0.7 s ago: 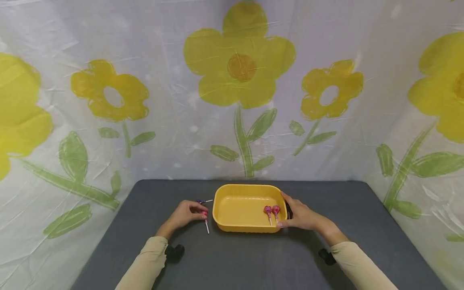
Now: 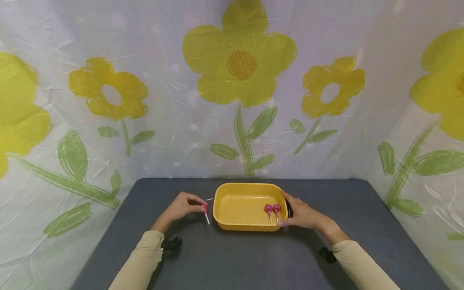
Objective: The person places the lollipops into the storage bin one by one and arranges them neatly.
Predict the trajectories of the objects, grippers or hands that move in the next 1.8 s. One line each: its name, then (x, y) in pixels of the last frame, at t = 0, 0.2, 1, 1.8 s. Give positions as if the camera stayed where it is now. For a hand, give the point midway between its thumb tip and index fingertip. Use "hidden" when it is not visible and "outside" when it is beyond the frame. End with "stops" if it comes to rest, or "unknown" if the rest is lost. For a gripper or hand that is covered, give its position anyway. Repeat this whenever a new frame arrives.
pink lollipop: (204, 209) (205, 204) (215, 193) (235, 187)
left hand: (202, 207) (203, 202) (214, 192) (232, 184)

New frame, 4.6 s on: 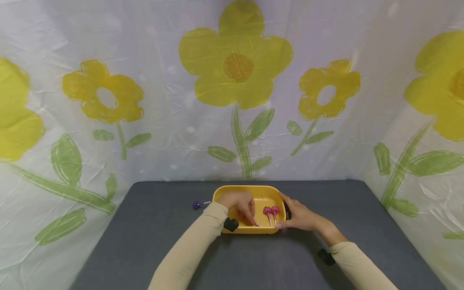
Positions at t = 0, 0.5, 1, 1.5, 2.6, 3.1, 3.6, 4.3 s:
pink lollipop: (251, 221) (259, 213) stops
left hand: (248, 219) (252, 212) (254, 211) (256, 210) (257, 210) (249, 205) (228, 188) (191, 189)

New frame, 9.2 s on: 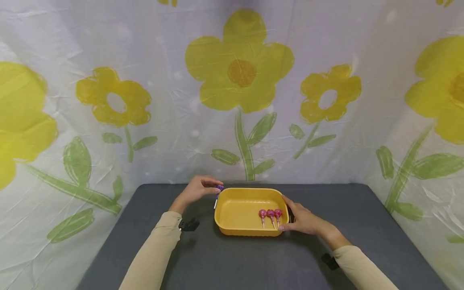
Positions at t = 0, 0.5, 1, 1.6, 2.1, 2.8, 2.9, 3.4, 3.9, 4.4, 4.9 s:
purple lollipop: (219, 190) (226, 188) (238, 192) (247, 197) (253, 204) (256, 209) (256, 210) (256, 213) stops
left hand: (218, 187) (224, 185) (236, 188) (244, 193) (251, 199) (253, 205) (253, 206) (253, 209) stops

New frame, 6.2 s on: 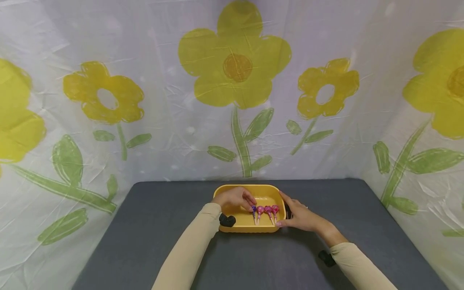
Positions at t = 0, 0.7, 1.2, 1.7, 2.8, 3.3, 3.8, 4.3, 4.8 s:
left hand: (249, 207) (238, 199) (225, 191) (219, 203) (222, 202) unknown
right hand: (274, 206) (274, 206) (274, 206) (274, 206) (274, 205) (286, 196) (284, 198) (282, 200) (281, 202)

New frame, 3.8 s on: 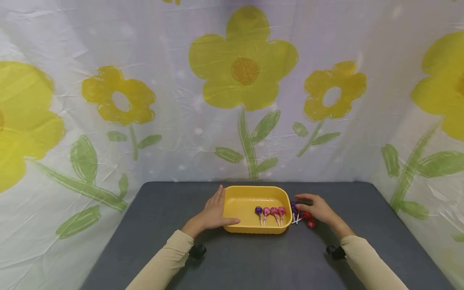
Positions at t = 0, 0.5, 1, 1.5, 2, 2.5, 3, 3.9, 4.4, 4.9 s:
purple lollipop: (293, 206) (294, 205) (293, 205) (297, 198) (300, 190) (301, 188) (298, 187) (285, 192) (279, 194) (276, 194)
right hand: (291, 200) (288, 202) (287, 204) (294, 195) (297, 187) (297, 183) (292, 183) (279, 188) (273, 190) (269, 191)

